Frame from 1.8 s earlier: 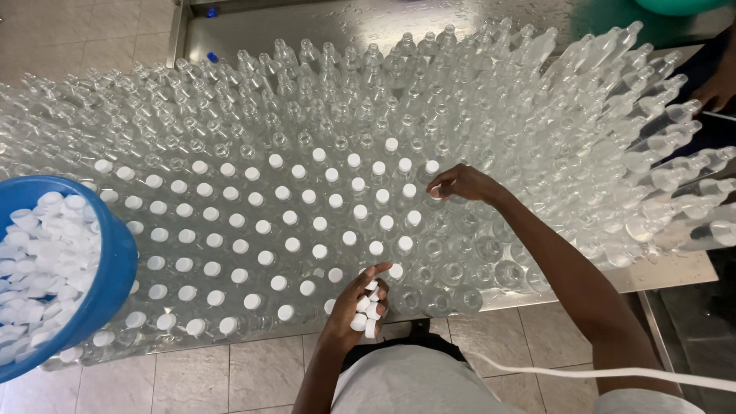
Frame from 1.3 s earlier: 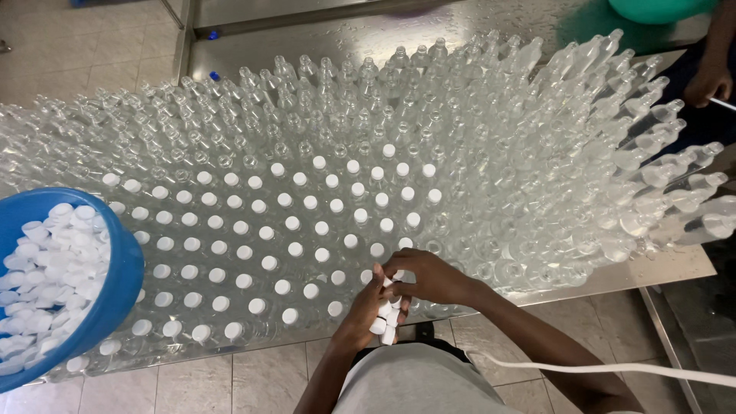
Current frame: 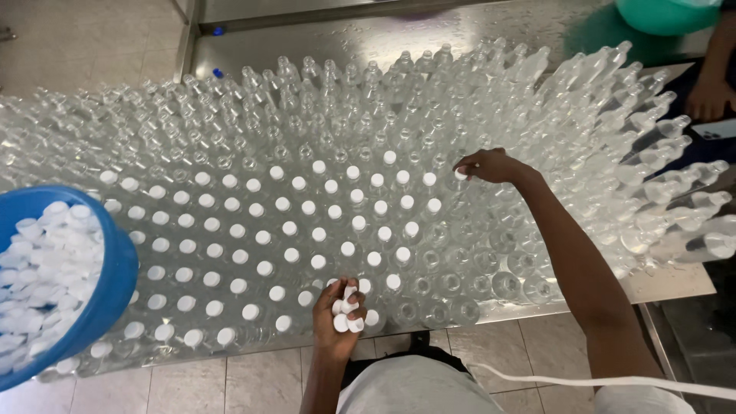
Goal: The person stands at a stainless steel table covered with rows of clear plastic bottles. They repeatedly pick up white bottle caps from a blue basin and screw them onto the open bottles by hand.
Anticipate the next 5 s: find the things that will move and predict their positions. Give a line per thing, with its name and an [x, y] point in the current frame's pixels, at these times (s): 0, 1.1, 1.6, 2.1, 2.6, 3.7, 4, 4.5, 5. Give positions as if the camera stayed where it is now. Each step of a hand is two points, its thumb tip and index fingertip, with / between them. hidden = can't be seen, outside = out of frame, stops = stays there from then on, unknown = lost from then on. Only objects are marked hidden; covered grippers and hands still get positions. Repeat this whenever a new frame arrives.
first handful of white caps: [346, 313] [350, 289] [350, 295] [354, 306] [335, 321] [348, 302] [353, 304] [333, 321] [336, 321]
white bottle cap: [461, 174] [416, 182] stops
white bottle cap: hidden hidden hidden [448, 184] [441, 156] [421, 165] [421, 165] [419, 154] [415, 155]
left hand: [340, 283]/[343, 285] [347, 265]/[345, 263] [350, 272]/[354, 270] [353, 283]/[353, 281] [329, 296]/[331, 296] [346, 276]/[344, 274] [352, 277]/[349, 280] [335, 301]/[329, 294] [337, 299]/[334, 292]
right hand: [461, 166]/[454, 170] [377, 316]/[364, 284] [370, 303]/[356, 291] [440, 196]/[442, 175] [435, 166]/[436, 155] [370, 295]/[356, 273] [368, 300]/[356, 286] [415, 161]/[418, 148] [411, 154]/[413, 156]

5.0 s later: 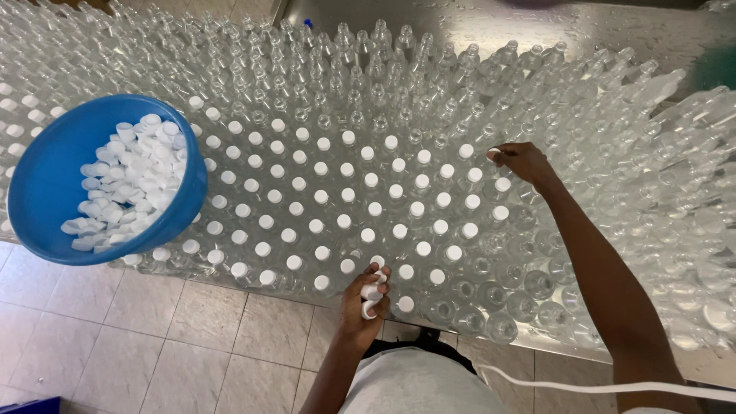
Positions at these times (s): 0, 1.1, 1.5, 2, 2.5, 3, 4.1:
first handful of white caps: [370, 297] [432, 313] [429, 333] [427, 357] hidden hidden [417, 355]
white bottle cap: [493, 154] [469, 151] stops
white bottle cap: hidden hidden [486, 343] [442, 312] [444, 305] stops
left hand: [376, 276]/[375, 268] [431, 280]/[442, 284] [491, 336]/[487, 352] [421, 329]/[416, 307] [431, 315]/[428, 295] [424, 317]/[427, 297] [414, 317]/[423, 307]
right hand: [490, 152]/[490, 155] [509, 196]/[501, 180] [481, 353]/[475, 335] [445, 322]/[439, 300] [444, 307]/[441, 299] [447, 304]/[443, 292] [469, 300]/[461, 282]

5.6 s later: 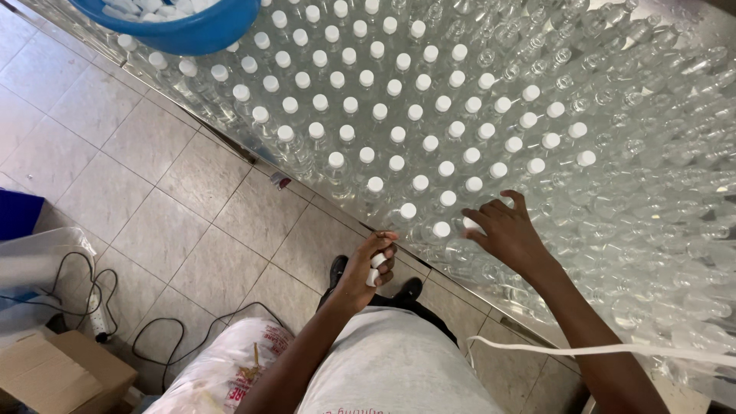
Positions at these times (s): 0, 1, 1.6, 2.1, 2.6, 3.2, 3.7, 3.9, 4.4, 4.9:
first handful of white caps: [375, 268] [387, 267] [387, 265] [392, 271] [413, 301] hidden hidden hidden hidden hidden
left hand: [388, 241]/[395, 236] [400, 241]/[409, 237] [398, 239]/[409, 236] [404, 246]/[413, 242] [449, 283]/[446, 241] [456, 301]/[449, 250] [456, 258]/[455, 243] [460, 252]/[460, 236] [464, 249]/[467, 238] [435, 248]/[443, 253]
right hand: [464, 233]/[466, 215] [469, 230]/[466, 210] [466, 224]/[460, 213] [462, 220]/[458, 213] [443, 293]/[435, 264] [452, 309]/[444, 285] [467, 265]/[473, 245] [469, 266]/[475, 244] [469, 255]/[466, 243] [471, 256]/[474, 237]

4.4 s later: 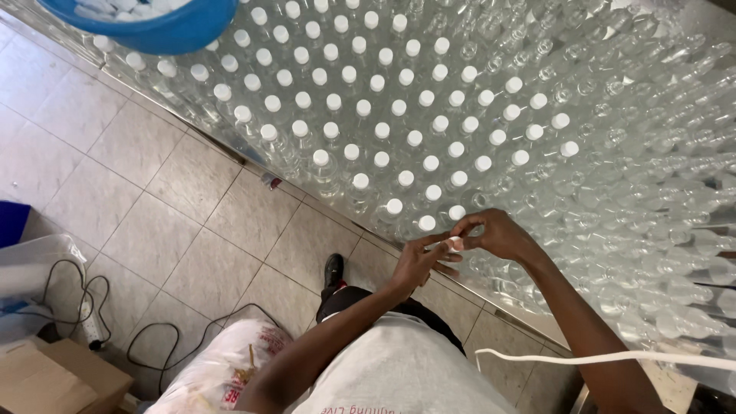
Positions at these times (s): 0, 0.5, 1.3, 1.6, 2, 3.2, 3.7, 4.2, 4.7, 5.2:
left hand: [449, 242]/[453, 232] [420, 242]/[429, 247] [450, 276]/[459, 285] [473, 265]/[483, 280] [478, 264]/[478, 281] outside outside outside outside outside
right hand: [455, 248]/[452, 237] [457, 249]/[459, 231] [472, 276]/[477, 258] [476, 275]/[477, 258] [477, 267]/[472, 256] unknown

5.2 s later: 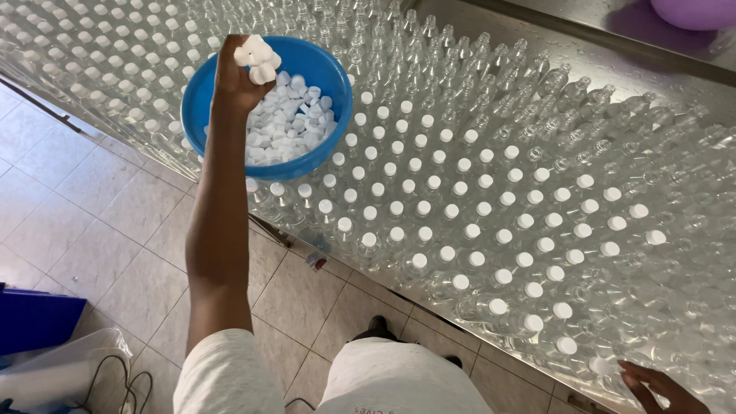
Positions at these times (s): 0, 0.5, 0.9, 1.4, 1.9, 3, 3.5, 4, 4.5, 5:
second handful of white caps: [258, 58] [264, 64] [349, 98] [431, 181] [446, 182] [502, 268] [540, 286] [541, 277] [533, 271] [510, 280]
white bottle cap: hidden hidden hidden [447, 174] [539, 205] [587, 293] stops
white bottle cap: hidden hidden hidden hidden hidden hidden hidden hidden [587, 308] [612, 274]
left hand: [245, 37]/[255, 44] [246, 50]/[262, 47] [332, 79]/[354, 72] [426, 159]/[431, 168] [444, 160]/[453, 167] [503, 246]/[511, 239] [544, 264]/[553, 259] [545, 256]/[547, 250] [534, 252]/[537, 243] [507, 264]/[511, 254]
right hand: [626, 376]/[619, 363] [608, 335]/[603, 323] [486, 197]/[480, 179] [445, 177]/[443, 165] [550, 212]/[541, 194] [583, 296]/[576, 285] [583, 295]/[575, 283] [547, 322]/[551, 292] [588, 321]/[591, 295] [610, 275]/[607, 264]

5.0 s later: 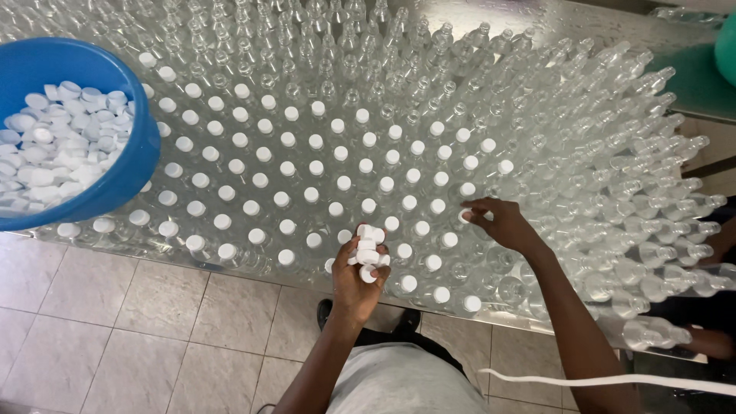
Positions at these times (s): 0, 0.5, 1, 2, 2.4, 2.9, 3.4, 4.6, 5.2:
second handful of white caps: [368, 252] [378, 251] [391, 250] [400, 249] [380, 259] [385, 253] [391, 245] [431, 271] [415, 265]
white bottle cap: hidden hidden hidden [422, 254] [502, 187] [494, 187] [492, 188] [500, 191] [500, 191]
white bottle cap: hidden hidden hidden hidden hidden hidden hidden [443, 248] [499, 223]
left hand: [359, 237]/[366, 224] [370, 235]/[378, 224] [386, 234]/[393, 224] [396, 235]/[398, 226] [373, 245]/[376, 235] [378, 237]/[381, 229] [387, 233]/[390, 219] [435, 251]/[443, 239] [414, 246]/[421, 233]
right hand: [464, 217]/[462, 207] [461, 216]/[454, 209] [397, 266]/[398, 249] [424, 264]/[424, 247] [495, 193]/[498, 177] [483, 195]/[490, 185] [492, 186]/[486, 181] [445, 250]/[436, 241] [490, 229]/[493, 217]

